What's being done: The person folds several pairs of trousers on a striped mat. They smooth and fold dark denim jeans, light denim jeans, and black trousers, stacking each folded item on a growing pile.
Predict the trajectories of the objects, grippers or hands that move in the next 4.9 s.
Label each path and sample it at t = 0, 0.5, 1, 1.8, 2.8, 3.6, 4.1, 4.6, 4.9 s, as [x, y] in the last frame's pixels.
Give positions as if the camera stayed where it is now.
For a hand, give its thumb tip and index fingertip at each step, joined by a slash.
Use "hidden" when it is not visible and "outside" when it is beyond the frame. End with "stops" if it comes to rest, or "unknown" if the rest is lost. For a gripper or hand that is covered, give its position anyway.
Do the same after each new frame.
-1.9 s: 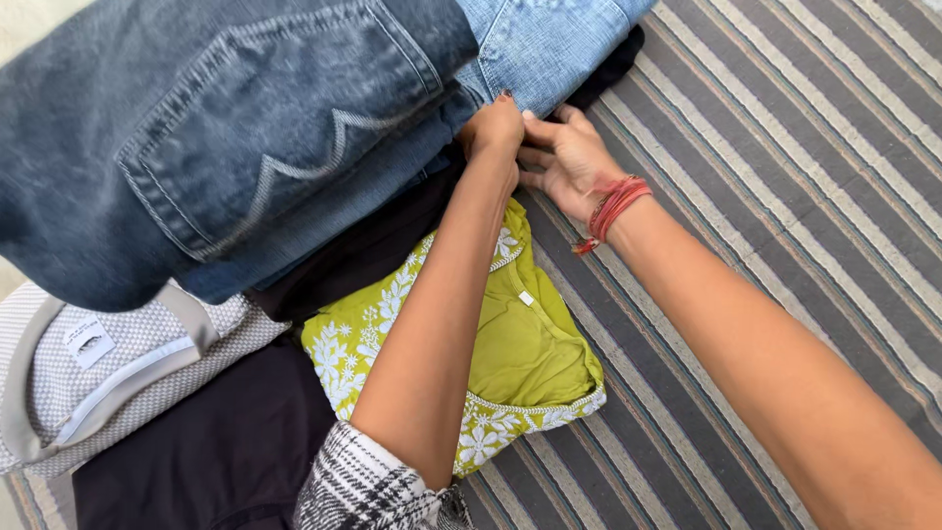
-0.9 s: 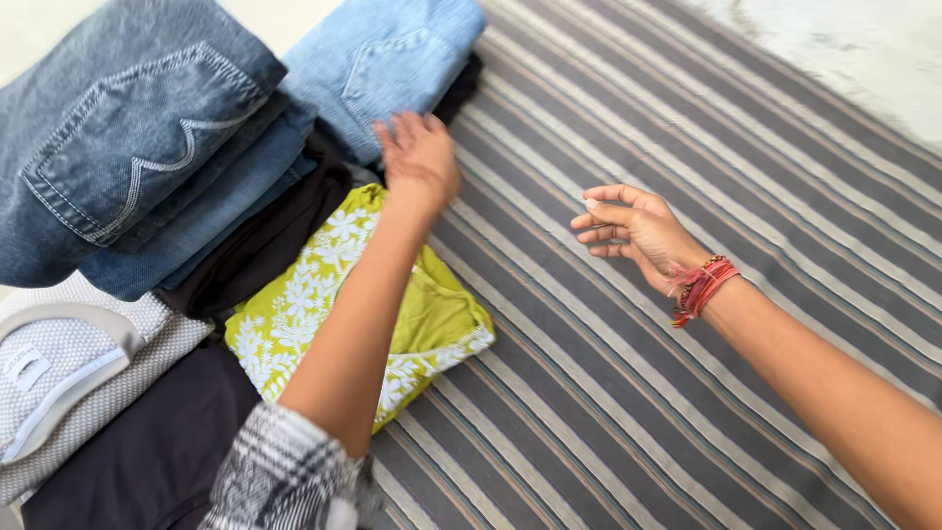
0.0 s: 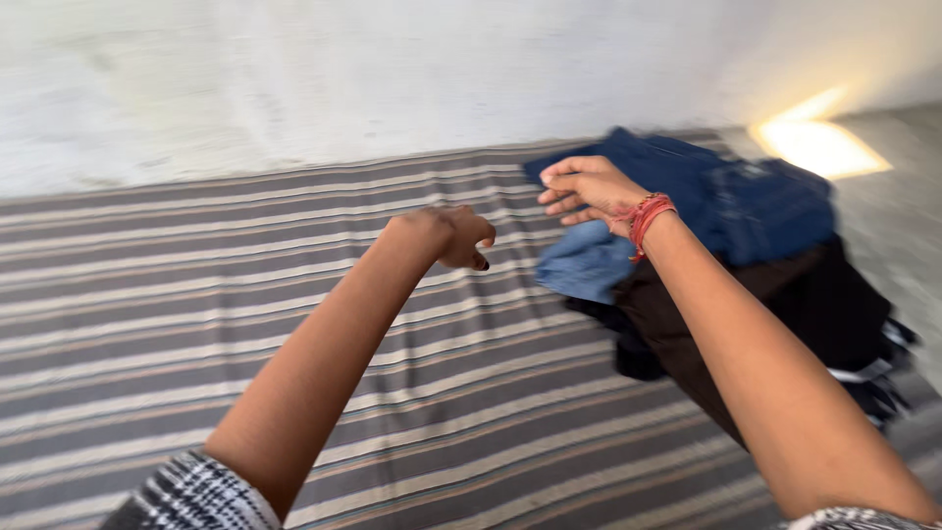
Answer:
black trousers: [832, 302] [832, 302] [832, 302] [848, 219] [701, 277] [552, 215] [361, 283] [359, 293] [375, 305]
left hand: [485, 268]/[487, 243] [534, 272]/[539, 260] [529, 273]/[531, 263] [547, 253]/[553, 216] [602, 272]/[600, 297] [391, 186]/[398, 193] [58, 325]/[47, 249] [189, 360]/[210, 310] [192, 351]/[209, 333]
right hand: [548, 179]/[544, 183] [762, 226]/[753, 225] [798, 323]/[813, 318] [838, 210]/[834, 205] [772, 272]/[773, 296] [496, 177]/[508, 181] [574, 273]/[561, 238] [530, 305]/[537, 280] [585, 286]/[570, 292]

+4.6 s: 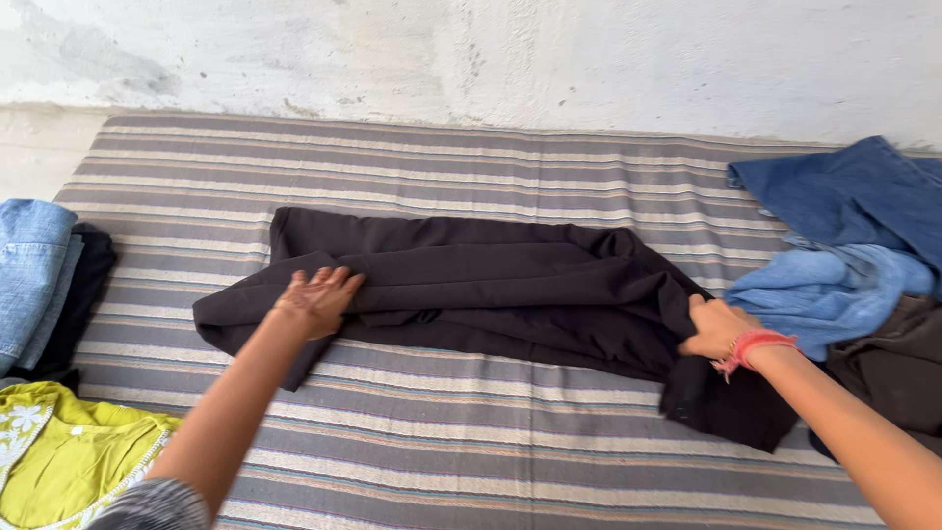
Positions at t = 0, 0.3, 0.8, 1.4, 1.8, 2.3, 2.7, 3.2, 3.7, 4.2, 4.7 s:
black trousers: [493, 287] [504, 301] [516, 383] [549, 381] [541, 311] [503, 360] [525, 310] [514, 296] [479, 269] [507, 441] [523, 254]
left hand: [337, 319]/[359, 275] [341, 312]/[355, 296] [326, 401]/[337, 366] [380, 254]/[383, 244] [276, 162]/[271, 165] [389, 474]/[393, 444] [330, 313]/[340, 295] [338, 330]/[332, 281] [193, 263]/[206, 240] [184, 370]/[206, 376] [283, 272]/[298, 253]
right hand: [681, 345]/[692, 315] [751, 335]/[726, 336] [727, 395]/[703, 381] [608, 433]/[627, 393] [633, 327]/[649, 316] [639, 418]/[625, 364] [735, 262]/[738, 263] [666, 396]/[659, 339] [733, 293]/[740, 281] [775, 522]/[744, 492] [663, 288]/[668, 282]

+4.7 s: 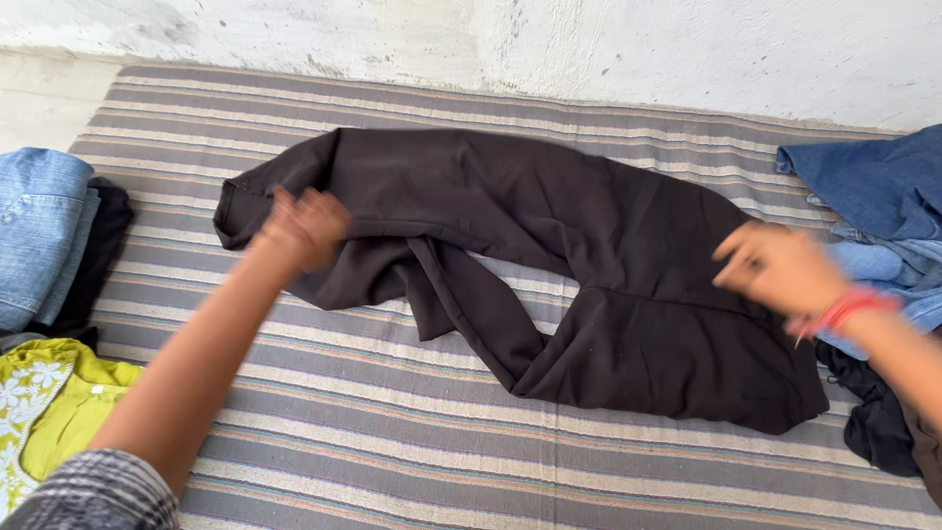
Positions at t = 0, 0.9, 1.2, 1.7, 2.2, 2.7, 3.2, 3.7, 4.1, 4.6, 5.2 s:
black trousers: [567, 236] [569, 330] [586, 319] [573, 313] [547, 309] [543, 319] [535, 317] [537, 304] [546, 302] [563, 328] [521, 312]
left hand: [315, 244]/[329, 224] [250, 396]/[278, 391] [331, 303]/[354, 288] [367, 294]/[394, 268] [287, 230]/[267, 192] [225, 235]/[203, 235] [239, 216]/[235, 185] [270, 160]/[238, 152] [329, 248]/[327, 226] [322, 417]/[345, 364] [212, 304]/[207, 269]
right hand: [724, 279]/[728, 272] [769, 422]/[747, 415] [741, 338]/[741, 328] [715, 278]/[719, 245] [746, 260]/[751, 234] [732, 269]/[744, 251] [727, 250]/[752, 241] [781, 277]/[794, 241] [781, 266]/[767, 243] [694, 392]/[672, 370] [589, 290]/[589, 279]

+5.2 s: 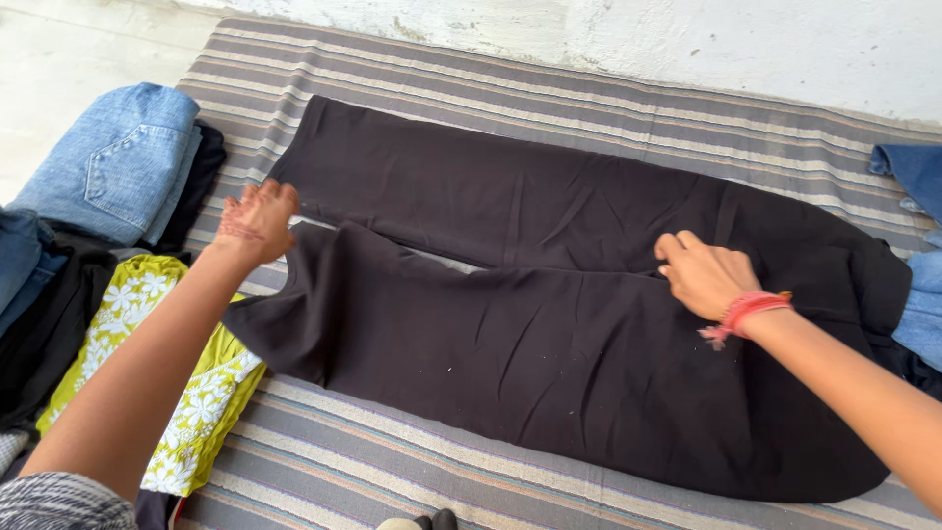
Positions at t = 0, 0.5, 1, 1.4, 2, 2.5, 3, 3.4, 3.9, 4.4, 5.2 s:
black trousers: [589, 287] [592, 297] [592, 278] [587, 291] [576, 268] [582, 248] [585, 243] [577, 237] [565, 311] [561, 306] [552, 288]
left hand: [293, 242]/[291, 209] [291, 368]/[321, 336] [179, 225]/[205, 208] [139, 287]/[160, 293] [161, 194]/[163, 180] [294, 133]/[262, 117] [350, 198]/[342, 211] [339, 188]/[321, 199] [247, 239]/[172, 219] [389, 200]/[400, 176] [393, 172]/[375, 140]
right hand: [664, 273]/[665, 263] [767, 500]/[766, 455] [866, 477]/[843, 441] [925, 486]/[880, 448] outside/[929, 372] [890, 284]/[904, 285] [803, 380]/[811, 313] [818, 352]/[805, 314] [830, 444]/[841, 426] [740, 323]/[746, 297] [796, 291]/[827, 296]

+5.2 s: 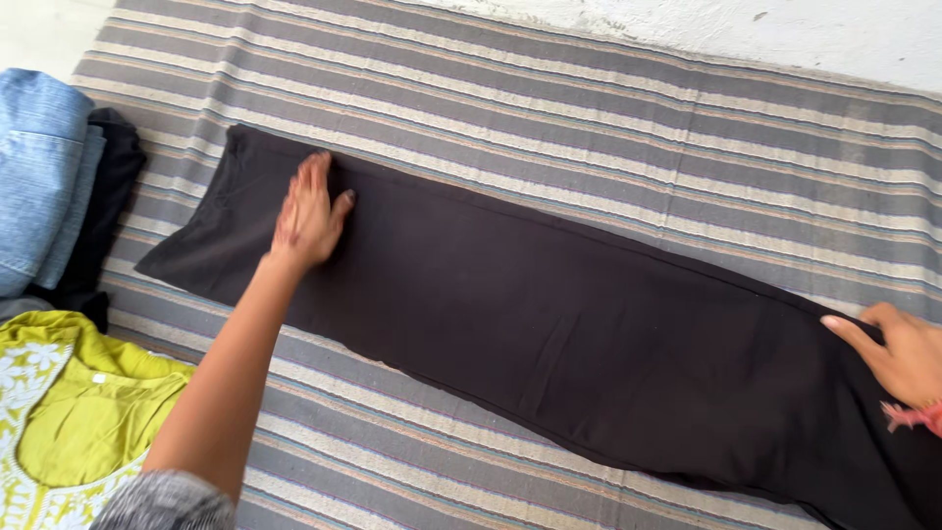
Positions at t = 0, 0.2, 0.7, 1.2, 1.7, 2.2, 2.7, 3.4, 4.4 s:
black trousers: [545, 324] [550, 324] [578, 330] [524, 303] [561, 317] [575, 321] [518, 326] [468, 300] [467, 299]
left hand: [348, 196]/[323, 157] [322, 257]/[310, 216] [202, 244]/[129, 264] [398, 241]/[370, 183] [682, 513]/[735, 450] [701, 499]/[739, 436] [638, 282]/[673, 305] [573, 312]/[566, 270] [641, 428]/[644, 298]
right hand: [832, 320]/[867, 324] [841, 348]/[866, 351] [916, 377]/outside outside outside outside [805, 346]/[756, 324] [699, 448]/[686, 402] [732, 363]/[749, 357]

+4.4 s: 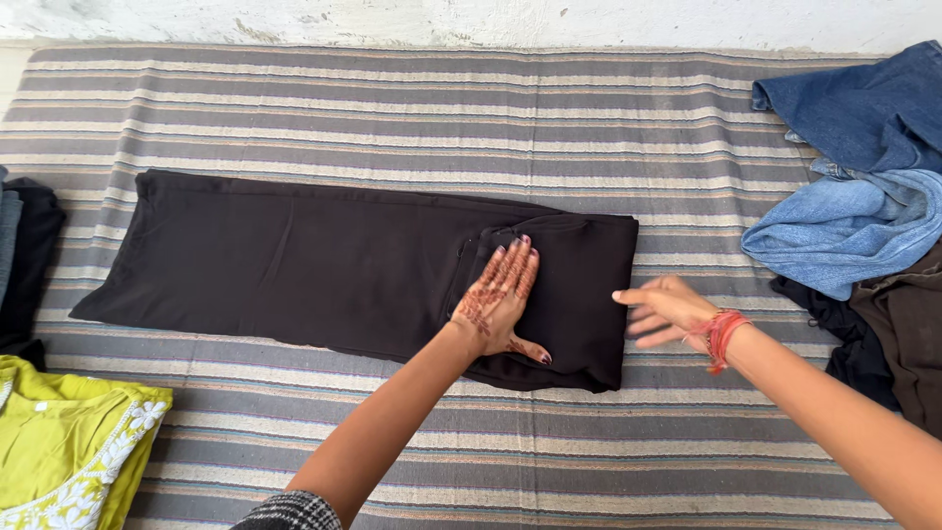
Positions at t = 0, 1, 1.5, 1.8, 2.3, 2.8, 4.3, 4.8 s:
black trousers: [375, 280] [497, 308] [464, 305] [438, 296] [429, 291] [432, 293] [438, 293] [445, 294]
left hand: [544, 364]/[529, 253] [602, 339]/[592, 281] [600, 316]/[608, 282] [539, 275]/[578, 299] [482, 251]/[500, 271] [524, 271]/[536, 280] [481, 405]/[514, 386] [265, 332]/[217, 328]
right hand: [617, 298]/[638, 294] [739, 344]/[734, 278] [643, 325]/[655, 242] [525, 328]/[549, 250] [477, 299]/[502, 261] [532, 283]/[543, 247] [530, 288]/[517, 246] [492, 243]/[485, 225]

